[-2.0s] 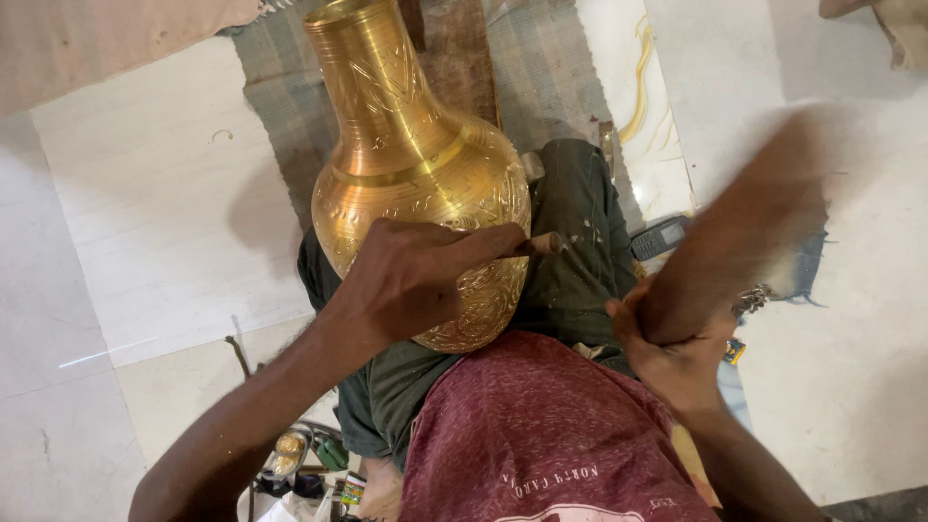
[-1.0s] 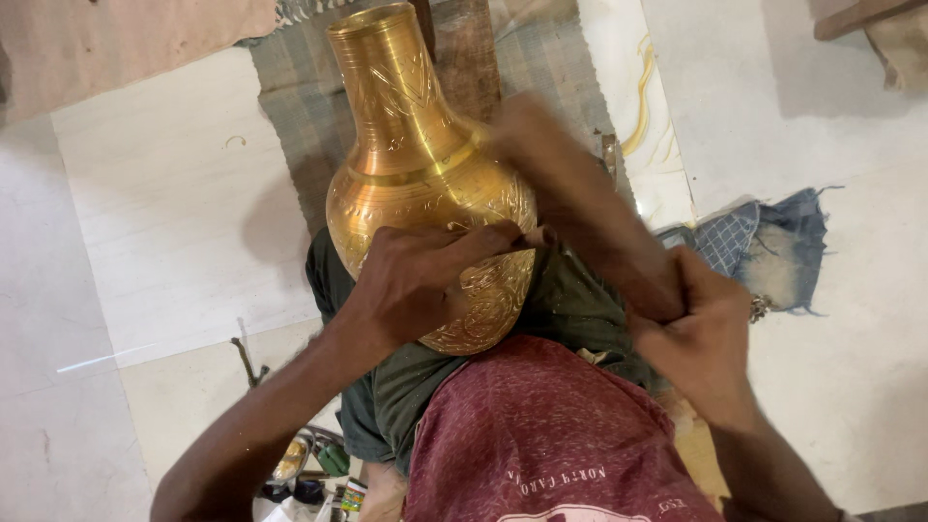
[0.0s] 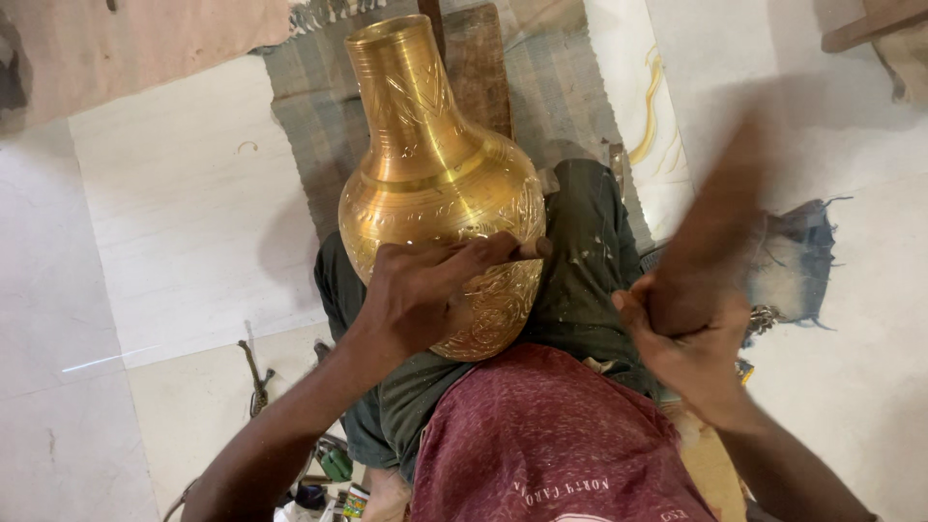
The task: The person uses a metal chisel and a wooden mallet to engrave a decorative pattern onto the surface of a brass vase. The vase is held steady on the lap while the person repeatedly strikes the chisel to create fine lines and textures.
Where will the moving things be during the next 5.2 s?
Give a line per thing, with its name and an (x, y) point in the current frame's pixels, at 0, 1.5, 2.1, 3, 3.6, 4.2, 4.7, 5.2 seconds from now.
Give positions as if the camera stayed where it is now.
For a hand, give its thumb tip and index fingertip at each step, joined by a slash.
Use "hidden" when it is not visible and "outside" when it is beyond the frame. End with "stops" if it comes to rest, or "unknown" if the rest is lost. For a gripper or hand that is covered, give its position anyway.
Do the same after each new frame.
wooden mallet: (718, 225) (624, 252) (710, 225) (647, 254) (584, 220) (596, 191) (586, 136) (597, 87)
metal chisel: (522, 252) (517, 256) (517, 260) (392, 240) (464, 230) (522, 218) (513, 207) (511, 208)
left hand: (452, 275)/(501, 245) (460, 266)/(506, 245) (459, 275)/(501, 252) (426, 255)/(384, 220) (459, 233)/(457, 201) (457, 245)/(513, 201) (461, 253)/(504, 191) (461, 255)/(503, 190)
right hand: (643, 311)/(643, 284) (640, 299)/(647, 289) (628, 306)/(639, 285) (574, 354)/(588, 345) (589, 312)/(599, 281) (640, 278)/(651, 244) (679, 258)/(678, 220) (667, 234)/(671, 212)

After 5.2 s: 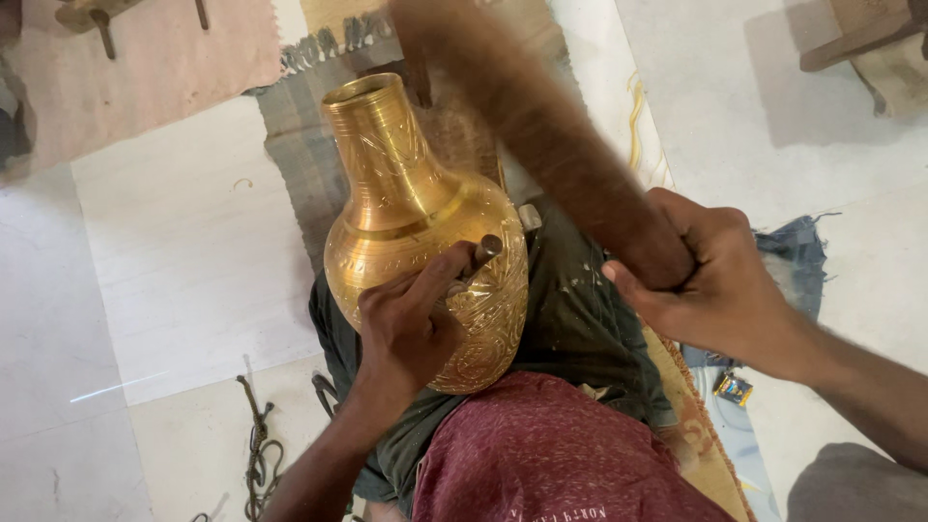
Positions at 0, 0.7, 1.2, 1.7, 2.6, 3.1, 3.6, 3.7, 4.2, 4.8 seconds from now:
wooden mallet: (551, 145) (461, 203) (436, 230) (439, 216) (347, 141) (294, 166) (355, 202) (402, 232) (395, 275) (261, 273)
metal chisel: (477, 260) (457, 265) (448, 277) (445, 269) (431, 267) (423, 267) (416, 268) (419, 277) (418, 325) (419, 318)
left hand: (433, 305)/(466, 245) (426, 303)/(441, 243) (425, 299)/(441, 256) (425, 302)/(425, 250) (427, 306)/(415, 262) (424, 291)/(417, 259) (416, 287)/(402, 258) (418, 287)/(405, 264) (419, 299)/(397, 276) (414, 290)/(409, 289)
right hand: (625, 282)/(629, 260) (614, 289)/(606, 247) (609, 267)/(586, 219) (618, 266)/(602, 230) (584, 263)/(577, 225) (530, 252)/(523, 224) (573, 268)/(560, 234) (594, 256)/(572, 222) (581, 273)/(564, 233) (522, 264)/(493, 219)

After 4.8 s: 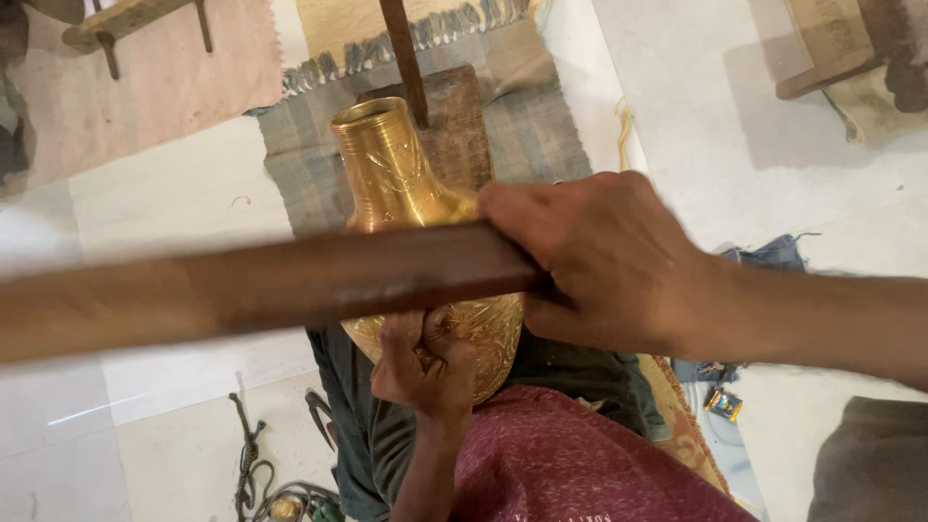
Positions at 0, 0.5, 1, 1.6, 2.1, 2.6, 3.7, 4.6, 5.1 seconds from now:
wooden mallet: (290, 284) (291, 282) (300, 292) (376, 291) (393, 299) (571, 228) (402, 321) (366, 345) (347, 354)
metal chisel: (432, 329) (430, 329) (427, 332) (431, 334) (432, 337) (394, 318) (421, 358) hidden hidden
left hand: (426, 302)/(422, 301) (423, 305)/(409, 294) (416, 312)/(412, 297) (421, 311)/(408, 302) (417, 318)/(412, 311) (434, 316)/(405, 305) (440, 322)/(423, 333) (434, 335)/(422, 330) (447, 327)/(419, 313)
right hand: (534, 275)/(507, 233) (543, 284)/(509, 242) (540, 285)/(501, 245) (547, 286)/(533, 254) (536, 283)/(521, 262) (548, 314)/(560, 304) (557, 342)/(533, 267) (538, 302)/(538, 279) (541, 301)/(540, 276)

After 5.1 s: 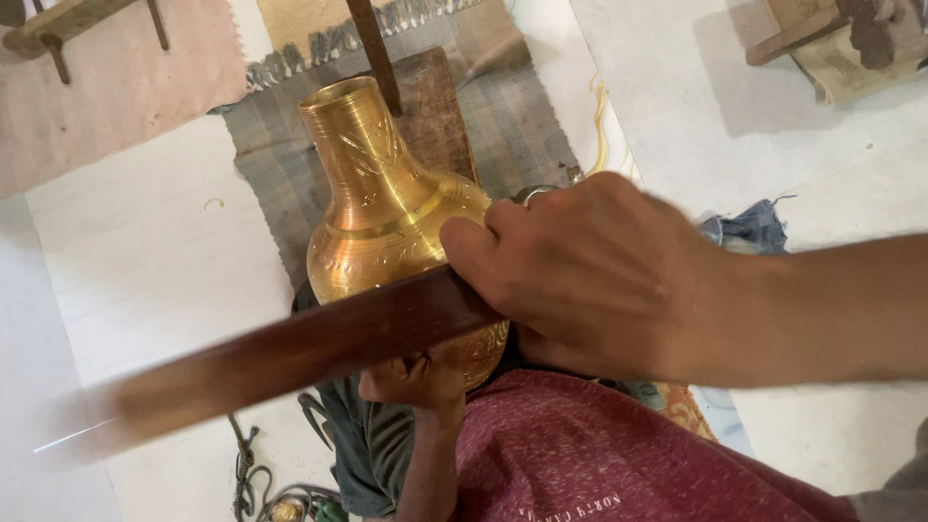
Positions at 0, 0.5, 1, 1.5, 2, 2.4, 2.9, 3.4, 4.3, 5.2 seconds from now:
wooden mallet: (319, 348) (314, 363) (363, 358) (341, 367) (304, 396) (315, 408) (374, 366) (280, 418) (583, 249) (441, 188)
metal chisel: hidden hidden hidden hidden hidden hidden hidden hidden (337, 256) (407, 237)
left hand: (434, 311)/(401, 298) (424, 316)/(390, 298) (442, 321)/(397, 293) (397, 346)/(383, 303) (361, 358)/(388, 305) (413, 362)/(399, 310) (382, 380)/(391, 317) (370, 362)/(393, 308) (374, 269)/(346, 237) (399, 256)/(386, 199)
right hand: (537, 269)/(535, 241) (522, 292)/(514, 259) (499, 304)/(510, 276) (509, 293)/(526, 268) (507, 326)/(508, 292) (467, 329)/(475, 289) (486, 321)/(493, 291) (547, 350)/(508, 291) (562, 336)/(576, 315) (604, 195)/(578, 170)

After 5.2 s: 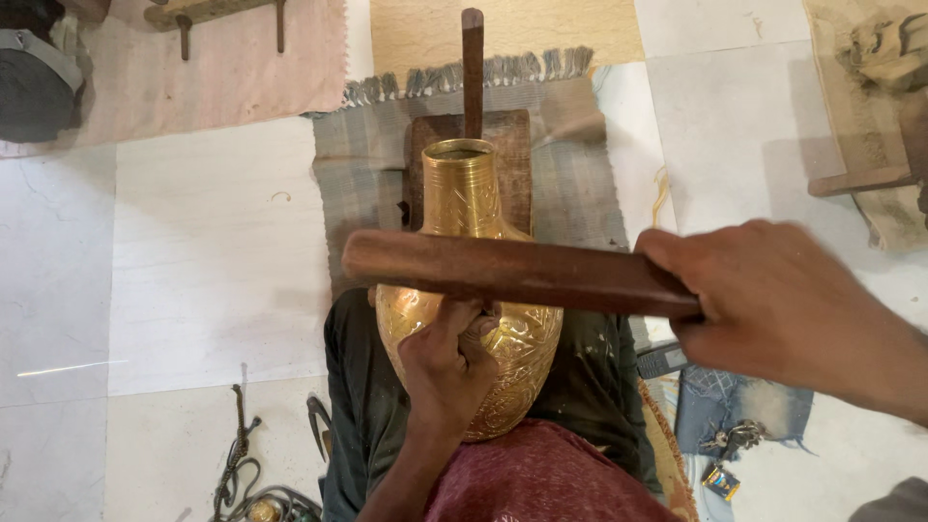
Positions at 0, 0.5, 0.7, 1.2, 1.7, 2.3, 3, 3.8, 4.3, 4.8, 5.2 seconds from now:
wooden mallet: (525, 274) (487, 244) (489, 238) (547, 232) (548, 244) (489, 202) (496, 202) (500, 157) (482, 249) (524, 154) (491, 253)
metal chisel: (486, 309) (489, 296) (490, 293) (500, 282) (498, 285) (483, 288) (484, 282) (487, 294) (488, 302) (491, 289) (488, 302)
right hand: (670, 322)/(651, 293) (656, 318)/(644, 281) (665, 313)/(648, 285) (619, 322)/(615, 285) (675, 307)/(666, 265) (640, 289)/(622, 256) (638, 269)/(634, 249) (614, 284)/(618, 253) (634, 303)/(628, 264) (623, 281)/(629, 253) (640, 299)/(619, 261)

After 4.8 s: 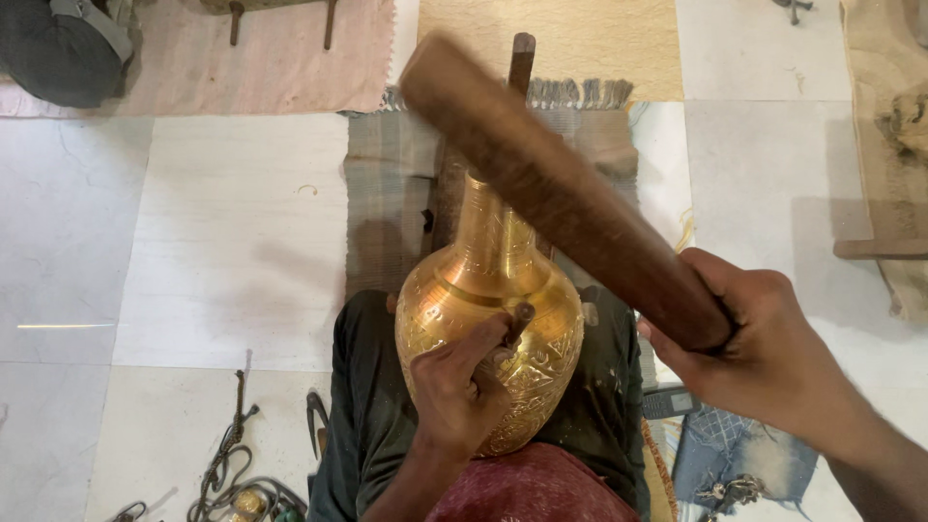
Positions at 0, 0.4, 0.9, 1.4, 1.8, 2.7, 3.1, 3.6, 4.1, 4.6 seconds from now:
wooden mallet: (568, 196) (521, 288) (487, 282) (506, 306) (509, 222) (665, 374) (508, 367) (468, 386) (436, 360) (487, 308)
metal chisel: (516, 325) (511, 336) (504, 345) (502, 350) (505, 343) (463, 362) (467, 391) (459, 406) (457, 397) (481, 365)
left hand: (481, 357)/(503, 312) (483, 363)/(495, 320) (482, 366)/(495, 328) (479, 360)/(494, 315) (479, 370)/(489, 326) (468, 378)/(464, 351) (466, 388)/(449, 360) (468, 381)/(457, 369) (458, 382)/(452, 362) (461, 372)/(473, 348)
right hand: (655, 338)/(664, 310) (669, 358)/(652, 316) (650, 355)/(638, 319) (661, 356)/(643, 323) (628, 339)/(630, 306) (606, 460)/(630, 432) (619, 485)/(605, 417) (652, 456)/(599, 389) (650, 462)/(604, 374) (621, 470)/(603, 394)

